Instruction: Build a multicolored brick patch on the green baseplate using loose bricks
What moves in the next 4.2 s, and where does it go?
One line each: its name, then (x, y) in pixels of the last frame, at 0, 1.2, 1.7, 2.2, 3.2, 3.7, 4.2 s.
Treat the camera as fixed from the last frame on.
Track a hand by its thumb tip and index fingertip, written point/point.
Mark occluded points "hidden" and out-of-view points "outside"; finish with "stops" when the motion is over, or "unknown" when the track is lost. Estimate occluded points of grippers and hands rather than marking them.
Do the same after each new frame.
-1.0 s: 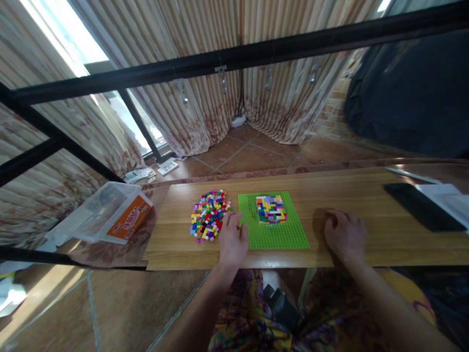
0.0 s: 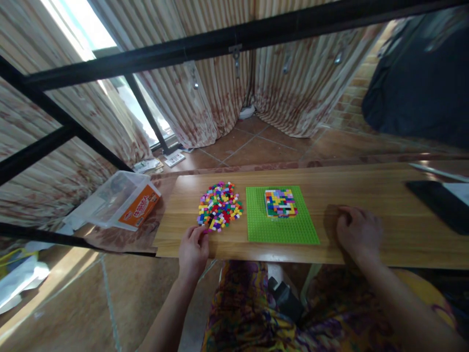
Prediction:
small magenta brick: (207, 231) (272, 209) (274, 209) (274, 210) (274, 211) (274, 211) hidden
left hand: (206, 234)/(208, 229) (271, 212)/(275, 213) (273, 212)/(276, 208) (273, 212)/(276, 211) (274, 217)/(280, 208) (203, 276)/(225, 286) (217, 245)/(222, 240)

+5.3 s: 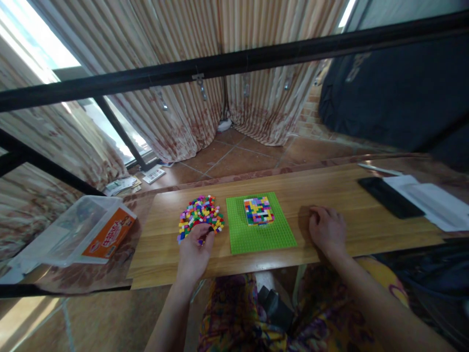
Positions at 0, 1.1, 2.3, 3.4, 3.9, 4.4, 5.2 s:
small purple brick: (202, 239) (252, 218) (251, 215) hidden hidden hidden hidden
left hand: (212, 232)/(211, 228) (249, 222)/(251, 216) (250, 213)/(247, 215) (210, 238)/(210, 235) (197, 253)/(199, 249) (201, 248)/(204, 247) (245, 220)/(250, 221)

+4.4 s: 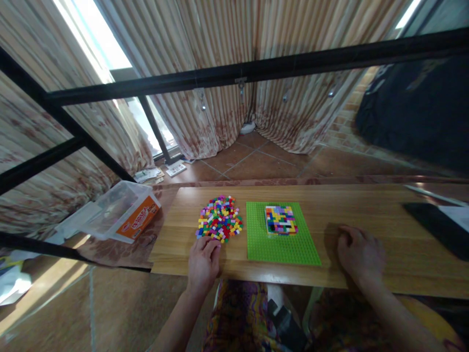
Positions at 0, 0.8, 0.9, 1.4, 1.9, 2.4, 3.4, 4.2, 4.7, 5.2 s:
small red brick: hidden hidden hidden hidden hidden hidden hidden hidden (250, 223) (270, 234)
left hand: (219, 247)/(221, 247) (266, 227)/(272, 229) (267, 227)/(272, 229) (269, 225)/(272, 228) (270, 225)/(270, 224) (269, 226)/(270, 227) (269, 220)/(270, 218) (235, 213)/(234, 213) (249, 225)/(253, 224) (268, 236)/(272, 234)

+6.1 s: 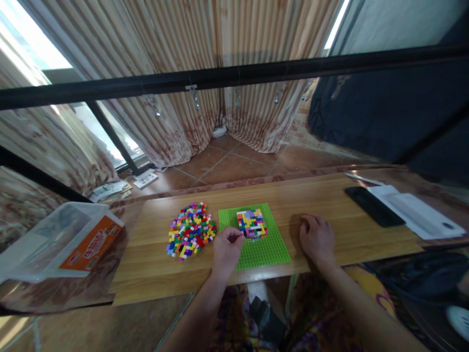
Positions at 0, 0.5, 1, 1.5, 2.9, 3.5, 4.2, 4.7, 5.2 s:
long yellow brick: hidden hidden hidden hidden (178, 248) (168, 246) (171, 248) (174, 248) (173, 234)
left hand: (243, 237)/(243, 237) (241, 230)/(242, 231) (246, 231)/(242, 229) (201, 246)/(202, 241) (180, 256)/(179, 252) (174, 249)/(173, 247) (180, 249)/(180, 247) (182, 247)/(181, 248) (192, 239)/(188, 245)

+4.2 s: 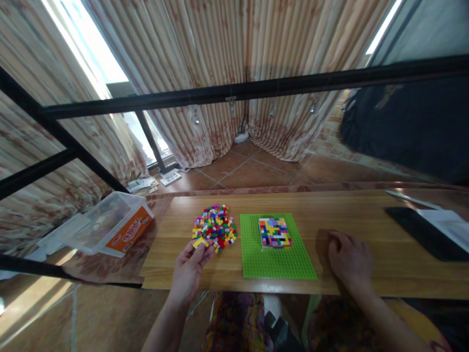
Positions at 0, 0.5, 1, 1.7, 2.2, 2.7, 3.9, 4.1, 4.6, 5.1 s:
long yellow brick: (198, 242) (199, 243) (198, 230) hidden hidden hidden hidden hidden hidden hidden
small white brick: hidden hidden hidden hidden hidden (204, 231) (215, 238) (220, 241) (219, 244) (216, 244)
left hand: (207, 245)/(205, 243) (208, 243)/(205, 244) (215, 238)/(211, 242) (217, 231)/(216, 239) (215, 228)/(217, 237) (216, 228)/(214, 231) (222, 242)/(218, 234) (226, 245)/(221, 237) (225, 246)/(226, 242) (221, 245)/(220, 251)

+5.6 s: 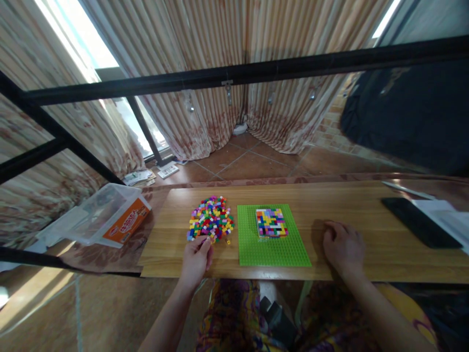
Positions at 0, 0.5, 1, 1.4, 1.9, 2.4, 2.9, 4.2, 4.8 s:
left hand: (213, 238)/(213, 245) (212, 239)/(212, 240) (209, 236)/(211, 236) (208, 236)/(210, 236) (207, 236)/(209, 233) (217, 241)/(221, 237) (226, 232)/(231, 230) (207, 231)/(210, 230) (227, 228)/(228, 222)

